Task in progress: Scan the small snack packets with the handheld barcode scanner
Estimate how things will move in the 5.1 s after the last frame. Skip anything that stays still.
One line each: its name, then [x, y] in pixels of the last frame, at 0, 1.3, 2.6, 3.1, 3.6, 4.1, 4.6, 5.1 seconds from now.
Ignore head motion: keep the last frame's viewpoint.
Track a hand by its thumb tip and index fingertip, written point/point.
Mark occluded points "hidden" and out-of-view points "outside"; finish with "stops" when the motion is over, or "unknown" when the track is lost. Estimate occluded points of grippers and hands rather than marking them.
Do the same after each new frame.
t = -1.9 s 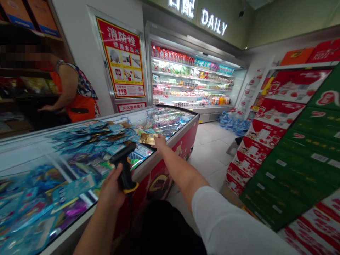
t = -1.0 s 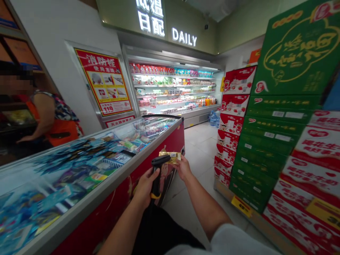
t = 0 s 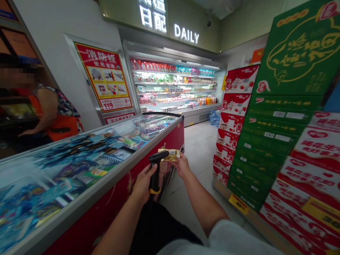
black and yellow barcode scanner: [156, 169] [143, 167] [65, 187] [69, 182] [110, 177] [151, 172] [148, 173] [147, 173]
gold snack packet: [169, 154] [157, 156] [120, 141] hidden hidden hidden hidden hidden
blue snack packet: hidden hidden hidden [126, 148] [151, 152] [168, 159] stops
left hand: [159, 166]/[158, 163] [145, 163]/[145, 161] [59, 187]/[68, 183] [67, 182]/[75, 178] unknown
right hand: [174, 157]/[175, 152] [159, 157]/[160, 151] [122, 145]/[126, 142] [127, 147]/[130, 143] [153, 154]/[154, 152] [169, 161]/[171, 159] stops

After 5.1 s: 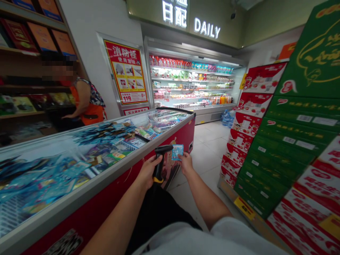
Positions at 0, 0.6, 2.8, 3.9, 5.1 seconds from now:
black and yellow barcode scanner: [160, 159] [151, 159] [111, 163] [167, 171] [168, 154]
blue snack packet: [177, 152] [168, 151] hidden hidden hidden
blue snack packet: hidden hidden hidden [181, 162] [177, 142]
left hand: [163, 157]/[163, 156] [153, 156]/[153, 155] [111, 163]/[112, 162] [172, 169]/[171, 166] [173, 152]/[171, 152]
right hand: [178, 155]/[180, 153] [170, 152]/[171, 151] unknown

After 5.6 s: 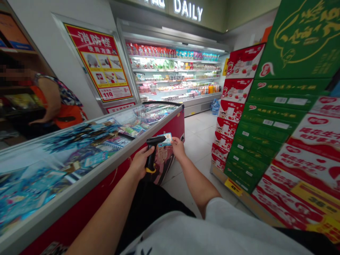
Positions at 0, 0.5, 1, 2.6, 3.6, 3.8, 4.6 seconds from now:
black and yellow barcode scanner: [152, 150] [154, 150] [152, 152] hidden [79, 176] [97, 166] [157, 156]
gold snack packet: hidden hidden hidden hidden [103, 144] [120, 140] [170, 141]
right hand: [171, 141]/[170, 138] [171, 144]/[170, 141] [170, 145]/[169, 142] [99, 146]/[102, 143] [112, 139]/[117, 137] [128, 135]/[129, 134] [176, 142]/[175, 140]

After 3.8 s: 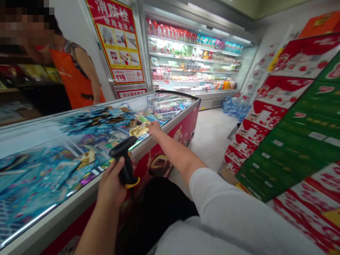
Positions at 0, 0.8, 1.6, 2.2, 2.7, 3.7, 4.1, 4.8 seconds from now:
black and yellow barcode scanner: [125, 160] [193, 158] [193, 161] [20, 239] hidden outside outside outside
gold snack packet: [140, 130] [197, 139] [196, 142] [107, 149] [41, 165] hidden hidden hidden
left hand: [127, 159]/[127, 156] [200, 157]/[196, 153] [200, 160]/[196, 155] [20, 227]/[36, 216] unknown
right hand: [148, 125]/[149, 124] [203, 142]/[202, 138] [202, 144]/[200, 141] [118, 150]/[116, 147] [47, 171]/[60, 165] [14, 154]/[18, 155] [83, 135]/[85, 136] outside

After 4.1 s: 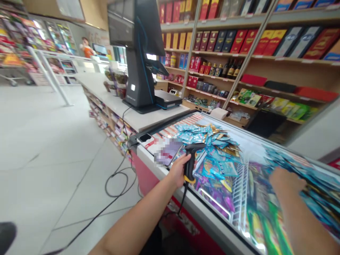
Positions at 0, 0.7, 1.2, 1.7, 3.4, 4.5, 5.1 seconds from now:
black and yellow barcode scanner: [191, 159] [192, 165] [198, 166] [200, 167] [201, 170] [206, 166] [210, 167]
blue snack packet: hidden hidden hidden hidden [252, 166] [225, 151] hidden
left hand: [191, 156]/[193, 155] [195, 164]/[196, 161] [202, 164]/[201, 162] [205, 166]/[202, 164] [204, 167]/[205, 166] [211, 168]/[209, 162] [216, 170]/[212, 163]
right hand: [278, 173]/[275, 172] [218, 164]/[212, 161] [223, 159]/[221, 151] [212, 158]/[219, 152] [248, 167]/[257, 163] [227, 157]/[229, 153] [245, 159]/[244, 153]

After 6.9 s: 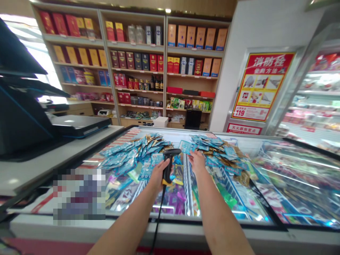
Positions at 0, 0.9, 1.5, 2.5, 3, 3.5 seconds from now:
black and yellow barcode scanner: [168, 163] [165, 163] [164, 163] [208, 167] [230, 163] [227, 162]
blue snack packet: [186, 147] [184, 147] [177, 152] hidden hidden hidden
left hand: [170, 160]/[172, 161] [166, 160]/[168, 161] [165, 160]/[167, 161] [174, 179]/[174, 168] [167, 156]/[170, 154] [214, 159]/[211, 160]
right hand: [189, 150]/[193, 151] [184, 151]/[189, 152] [178, 156]/[181, 154] [205, 163]/[205, 164] [230, 159]/[227, 158] [228, 159]/[225, 159]

